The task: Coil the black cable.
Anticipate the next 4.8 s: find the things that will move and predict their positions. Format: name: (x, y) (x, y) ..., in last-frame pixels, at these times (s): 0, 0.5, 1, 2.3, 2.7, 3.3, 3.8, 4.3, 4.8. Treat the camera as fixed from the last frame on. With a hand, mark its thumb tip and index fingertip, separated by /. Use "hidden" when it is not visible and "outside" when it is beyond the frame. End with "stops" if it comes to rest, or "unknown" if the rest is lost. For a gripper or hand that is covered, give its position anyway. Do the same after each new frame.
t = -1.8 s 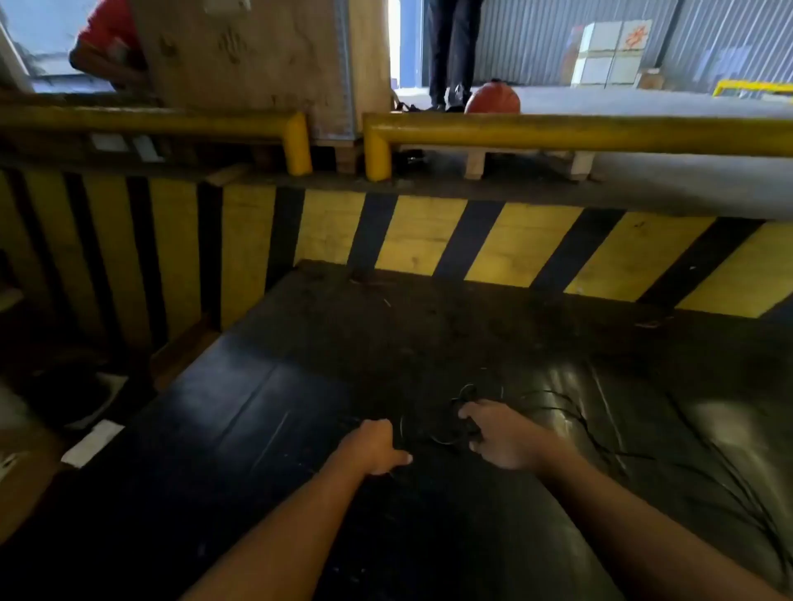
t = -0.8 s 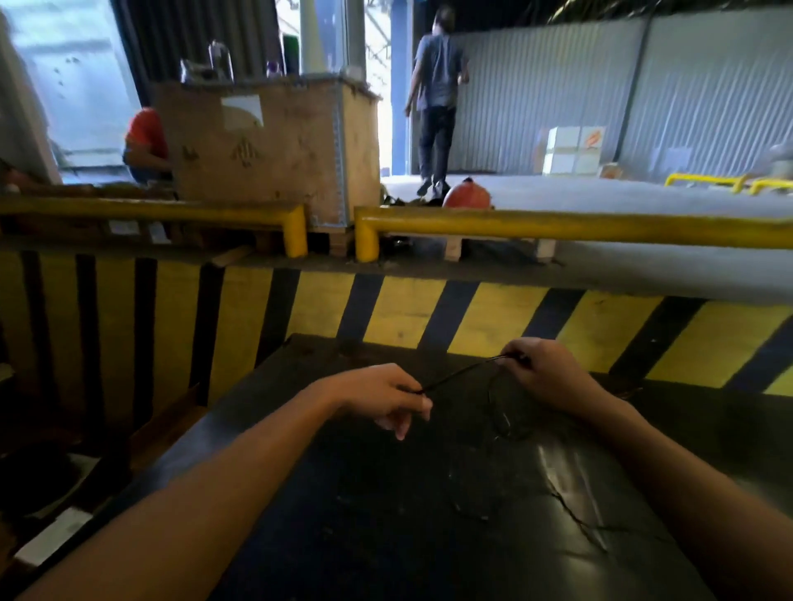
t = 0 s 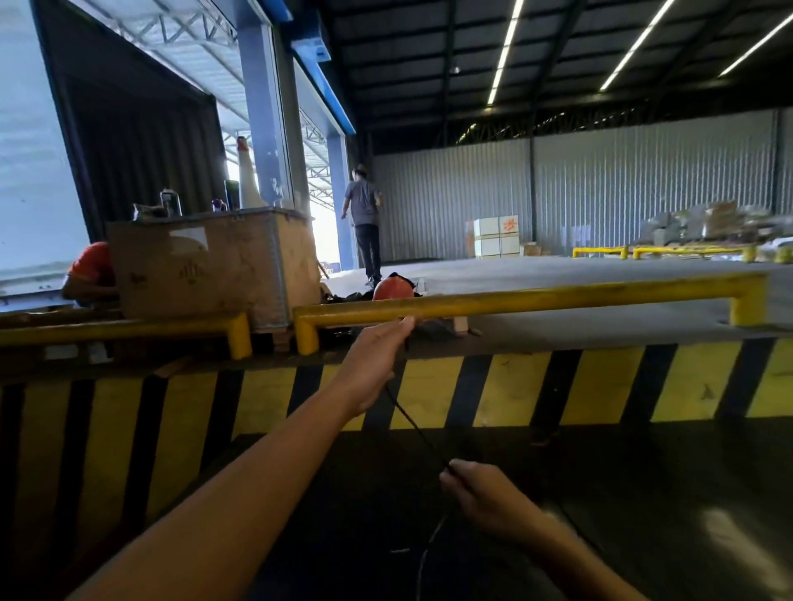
black cable: (428, 444) (458, 379) (425, 377) (434, 405) (456, 408) (413, 393) (466, 392) (409, 389) (459, 346)
left hand: (410, 316)/(428, 313) (450, 395)/(475, 403) (419, 311)/(445, 296) (450, 392)/(468, 385) (469, 368)/(509, 369) (450, 360)/(444, 345) (486, 346)/(520, 343) (431, 359)/(448, 350) (460, 297)/(490, 283)
right hand: (438, 476)/(437, 492) (482, 321)/(481, 329) (439, 476)/(445, 494) (506, 347)/(504, 353) (493, 348)/(489, 365) (488, 392)/(483, 401) (475, 394)/(460, 405) (497, 358)/(497, 366) (421, 482)/(423, 501)

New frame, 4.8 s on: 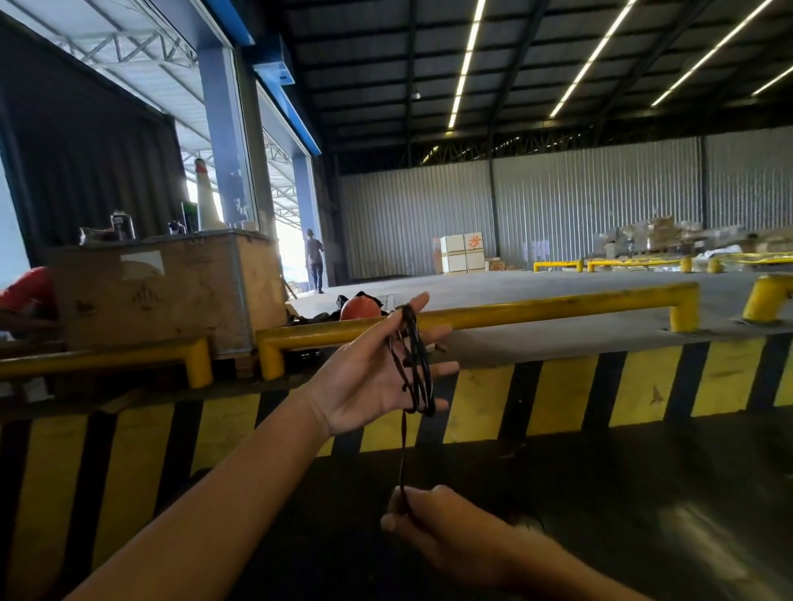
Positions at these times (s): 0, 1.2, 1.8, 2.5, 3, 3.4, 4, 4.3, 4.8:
black cable: (415, 366) (393, 395) (427, 342) (450, 388) (392, 417) (449, 384) (432, 472) (436, 500) (417, 600)
left hand: (409, 320)/(439, 305) (399, 357)/(424, 343) (410, 290)/(449, 280) (447, 333)/(495, 338) (417, 384)/(431, 393) (441, 331)/(485, 338) (452, 409)/(467, 471) (457, 423)/(456, 490) (451, 528)/(442, 557)
right hand: (378, 506)/(380, 525) (435, 401)/(440, 409) (438, 410)/(428, 444) (462, 387)/(450, 390) (475, 383)/(472, 394) (462, 431)/(452, 425) (451, 432)/(461, 439) (464, 446)/(459, 459) (449, 537)/(437, 547)

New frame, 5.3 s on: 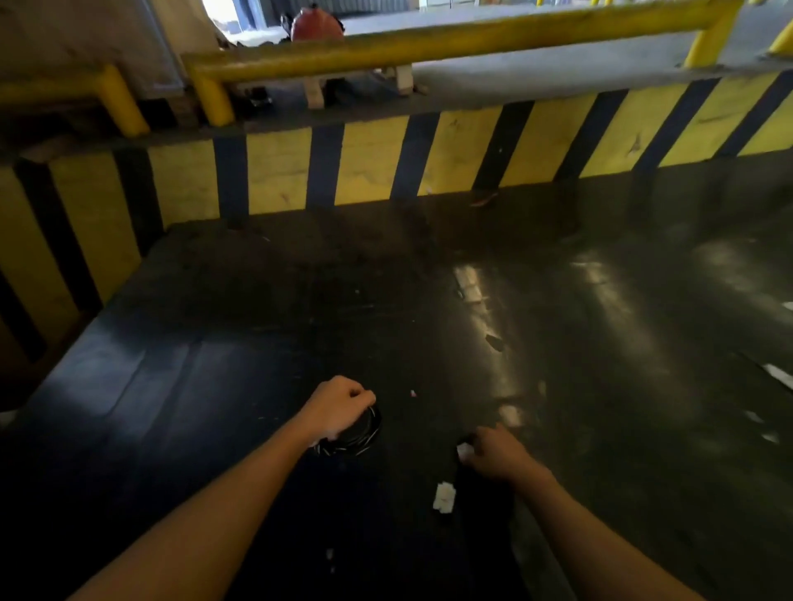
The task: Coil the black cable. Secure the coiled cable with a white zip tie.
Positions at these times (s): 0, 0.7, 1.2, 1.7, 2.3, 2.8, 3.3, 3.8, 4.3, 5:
black cable: (349, 429) (379, 330) (367, 203) (346, 170) (318, 147) (342, 152) (341, 146) (352, 184) (384, 287) (350, 437)
white zip tie: (466, 452) (438, 301) (414, 155) (396, 44) (305, 108) (337, 106) (367, 101) (376, 136) (422, 282) hidden
left hand: (371, 392)/(370, 409) (405, 283)/(412, 299) (396, 130)/(407, 153) (337, 85)/(358, 99) (300, 79)/(317, 90) (318, 75)/(331, 80) (352, 94)/(356, 22) (363, 125)/(367, 46) (366, 279)/(365, 255) (357, 414)/(357, 397)
right hand: (460, 451)/(466, 440) (443, 294)/(440, 291) (413, 139)/(405, 140) (422, 35)/(400, 29) (311, 108)/(302, 94) (346, 108)/(347, 96) (374, 84)/(368, 84) (376, 124)/(387, 109) (433, 281)/(440, 273) (439, 494)/(448, 487)

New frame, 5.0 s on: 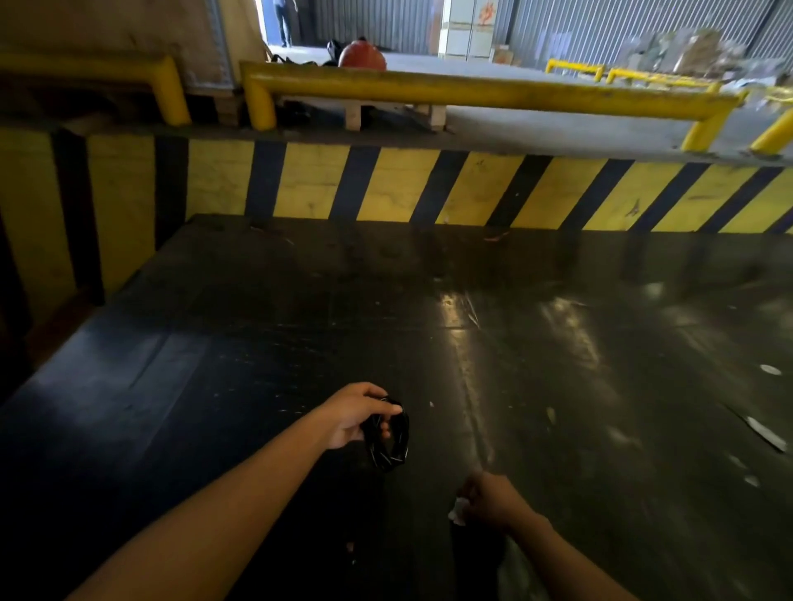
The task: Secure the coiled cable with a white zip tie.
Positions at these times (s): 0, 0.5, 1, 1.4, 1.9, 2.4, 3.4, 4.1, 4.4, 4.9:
black cable: (387, 434) (413, 384) (453, 294) (438, 279) (450, 260) (450, 255) (497, 231) (507, 230) (525, 241) (530, 238)
white zip tie: hidden hidden hidden hidden (479, 297) (471, 294) (502, 280) (514, 277) (541, 289) (542, 288)
white zip tie: (458, 511) (465, 335) (490, 253) (508, 209) (520, 213) (531, 216) hidden (547, 195) (538, 205) (539, 207)
left hand: (398, 412)/(394, 397) (429, 348)/(434, 347) (470, 245)/(481, 256) (464, 221)/(472, 233) (473, 185)/(471, 214) (479, 180)/(462, 203) (472, 220)/(483, 219) (486, 215)/(489, 198) (508, 223)/(512, 206) (513, 235)/(518, 183)
right hand: (458, 501)/(464, 496) (468, 336)/(468, 327) (483, 252)/(483, 251) (515, 207)/(499, 209) (503, 215)/(499, 226) (533, 192)/(526, 202) (538, 198)/(535, 210) (547, 170)/(543, 181) (538, 186)/(539, 198) (538, 199)/(546, 203)

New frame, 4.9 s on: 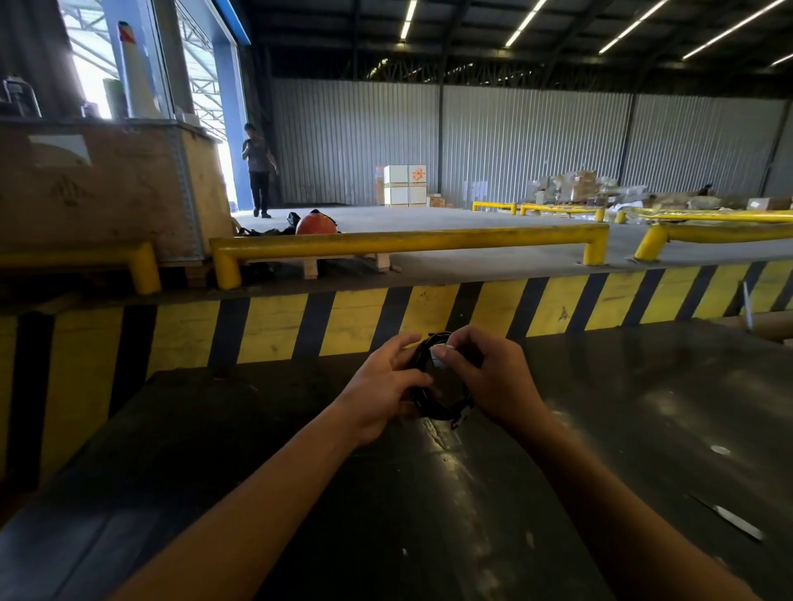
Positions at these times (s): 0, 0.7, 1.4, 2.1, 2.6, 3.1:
black cable: (440, 378) (446, 371) (437, 389) (429, 418) (419, 491) (399, 501)
white zip tie: (457, 419) (438, 414) (417, 410) (407, 442) (397, 493) (375, 504)
white zip tie: (439, 354) (451, 347) (451, 350) (457, 391) (445, 481) (420, 498)
left hand: (426, 377)/(425, 334) (429, 380)/(430, 314) (418, 393)/(426, 320) (414, 450)/(421, 432) (404, 496)/(404, 490) (385, 504)/(381, 501)
right hand: (437, 349)/(443, 351) (455, 344)/(455, 337) (449, 339)/(447, 345) (460, 386)/(461, 387) (436, 486)/(445, 477) (414, 500)/(420, 496)

